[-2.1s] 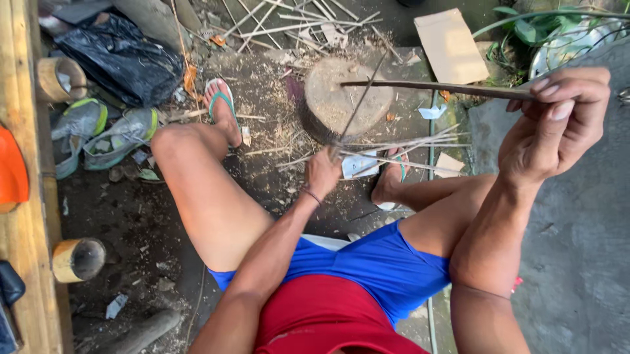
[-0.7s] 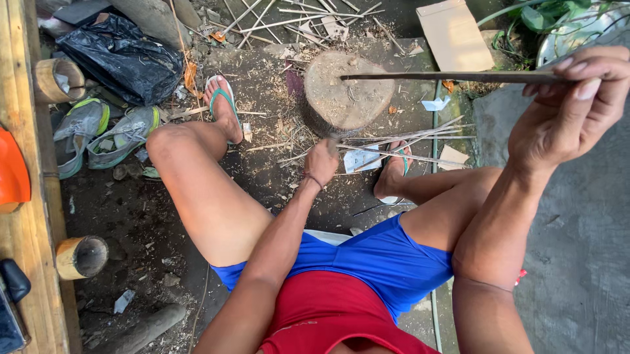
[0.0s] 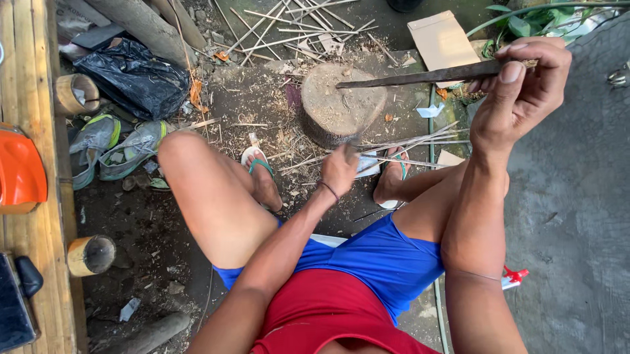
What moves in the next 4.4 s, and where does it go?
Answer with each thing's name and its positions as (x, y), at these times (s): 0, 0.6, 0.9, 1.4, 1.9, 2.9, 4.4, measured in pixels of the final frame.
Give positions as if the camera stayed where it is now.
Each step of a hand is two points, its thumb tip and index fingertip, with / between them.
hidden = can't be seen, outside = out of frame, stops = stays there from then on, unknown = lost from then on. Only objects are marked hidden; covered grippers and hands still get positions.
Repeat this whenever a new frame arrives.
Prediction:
machete with wooden handle: (356, 133) (328, 119) (325, 115) (283, 62) (326, 69) (339, 93) (358, 135)
long dark bamboo strip: (441, 76) (458, 67) (437, 79) (322, 90) (401, 72) (434, 87) (435, 83)
left hand: (354, 154)/(352, 153) (333, 153)/(329, 152) (338, 147)/(336, 148) (316, 103)/(317, 93) (343, 131)/(340, 120) (351, 136)/(346, 137) (344, 169)/(341, 164)
right hand: (518, 63)/(515, 57) (565, 58)/(555, 51) (527, 78)/(530, 74) (327, 240)/(323, 225) (453, 46)/(453, 17) (524, 99)/(528, 75) (532, 83)/(514, 82)

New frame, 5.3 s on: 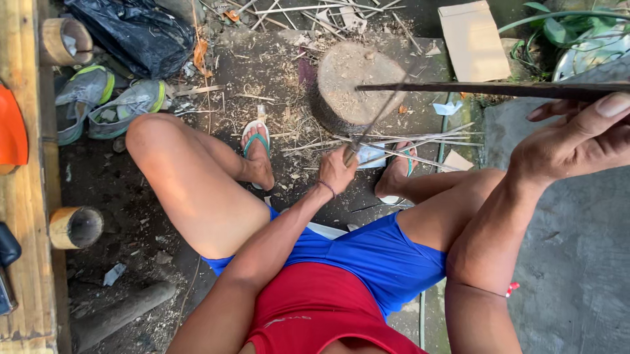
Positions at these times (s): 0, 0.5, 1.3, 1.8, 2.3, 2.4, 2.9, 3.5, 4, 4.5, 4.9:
machete with wooden handle: (378, 118) (352, 128) (345, 115) (351, 115) (348, 107) (343, 100) (303, 59) (387, 82) (339, 70) (351, 134) (346, 129)
long dark bamboo strip: (492, 88) (487, 92) (484, 87) (500, 90) (514, 104) (472, 135) (331, 78) (483, 94) (495, 83) (483, 87) (482, 79)
left hand: (354, 157)/(350, 161) (344, 159)/(343, 151) (340, 163)/(337, 162) (341, 158)/(337, 154) (353, 151)/(347, 155) (357, 139)/(356, 143) (334, 120)/(330, 109) (363, 149)/(358, 138) (343, 123)/(339, 115) (351, 151)/(349, 155) (342, 153)/(340, 155)
right hand: (608, 110)/(582, 108) (623, 109)/(575, 120) outside/(590, 119) outside/(603, 119) outside (556, 143)/(569, 142) (331, 232)/(331, 197) (540, 60)/(520, 48) (594, 75)/(570, 75) (570, 91)/(548, 86) (572, 76)/(549, 78)

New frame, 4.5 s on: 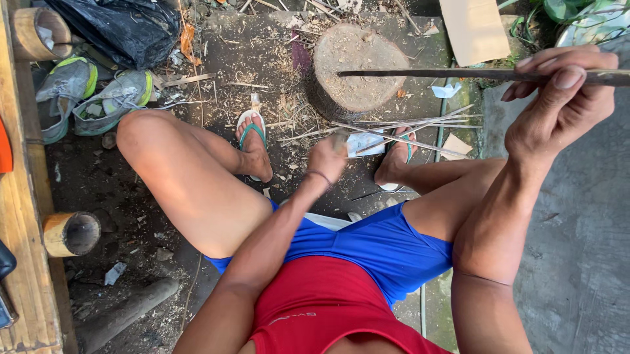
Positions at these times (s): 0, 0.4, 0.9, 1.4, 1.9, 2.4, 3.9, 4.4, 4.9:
machete with wooden handle: (346, 123) (341, 118) (332, 99) (345, 104) (326, 117) (337, 95) (283, 65) (316, 69) (331, 75)
long dark bamboo strip: (482, 74) (481, 66) (482, 69) (479, 74) (483, 66) (481, 70) (403, 148) hidden hidden
bunch of thin bamboo sticks: (408, 128) (408, 128) (408, 128) (408, 128) (408, 128) (408, 128) (408, 128) (410, 135) (376, 124)
left hand: (347, 140)/(345, 144) (339, 143)/(336, 144) (331, 136)/(328, 147) (333, 141)/(328, 137) (329, 144)/(327, 143) (325, 142)/(318, 139) (286, 101)/(265, 101) (314, 112)/(286, 113) (319, 118)/(309, 101)
right hand: (570, 77)/(547, 72) (572, 62)/(548, 64) (563, 66)/(540, 70) (559, 68)/(537, 74) (573, 57)/(544, 59) (573, 64)/(545, 64) (383, 146)/(386, 132) (377, 148)/(374, 128) (357, 131)/(367, 111)

